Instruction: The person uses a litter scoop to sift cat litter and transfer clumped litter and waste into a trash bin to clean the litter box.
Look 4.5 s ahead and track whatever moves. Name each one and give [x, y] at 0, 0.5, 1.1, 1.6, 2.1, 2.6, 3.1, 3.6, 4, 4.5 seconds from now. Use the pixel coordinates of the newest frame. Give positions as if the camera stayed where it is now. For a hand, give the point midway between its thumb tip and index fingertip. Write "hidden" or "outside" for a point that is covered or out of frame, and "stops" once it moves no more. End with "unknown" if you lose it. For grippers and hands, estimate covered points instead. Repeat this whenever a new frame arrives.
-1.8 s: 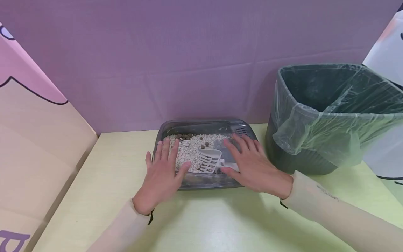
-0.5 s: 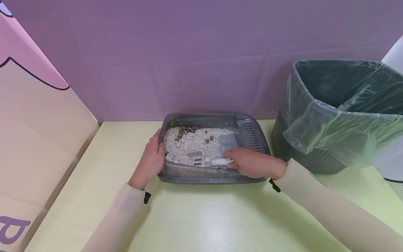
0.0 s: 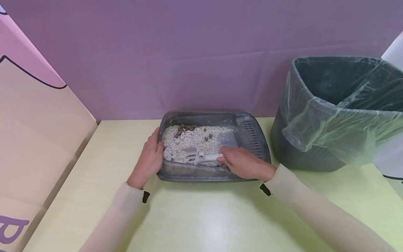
white slotted litter scoop: [200, 157] [197, 151] [204, 132] [202, 136] [204, 133] [204, 132] [207, 131] [208, 139] [211, 140] [219, 144]
right hand: [227, 161] [230, 153] [239, 144] [238, 148] [241, 143] [241, 144] [242, 142] [240, 145] [242, 141] [249, 141]

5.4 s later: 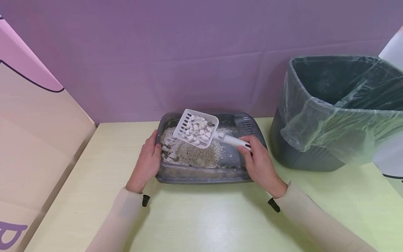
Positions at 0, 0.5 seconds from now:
white slotted litter scoop: [208, 133] [213, 122]
right hand: [246, 144] [253, 134]

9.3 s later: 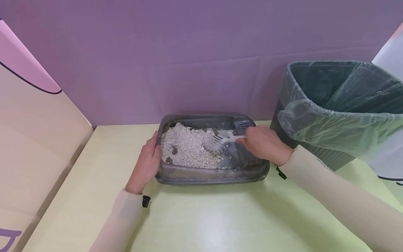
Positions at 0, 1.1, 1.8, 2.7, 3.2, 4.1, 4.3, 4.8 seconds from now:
white slotted litter scoop: [223, 141] [195, 137] [203, 143] [208, 132] [209, 132] [213, 134] [213, 132] [208, 139]
right hand: [250, 145] [220, 138] [235, 152] [240, 145] [241, 146] [243, 143] [242, 143] [240, 146]

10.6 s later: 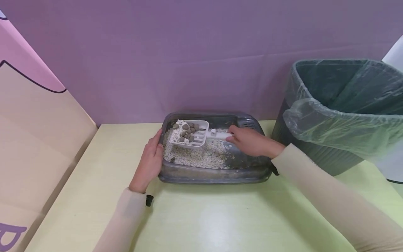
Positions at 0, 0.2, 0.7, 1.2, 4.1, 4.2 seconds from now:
white slotted litter scoop: [201, 134] [207, 139] [212, 135] [210, 143] hidden [244, 130]
right hand: [233, 138] [239, 145] [244, 146] [244, 146] unknown

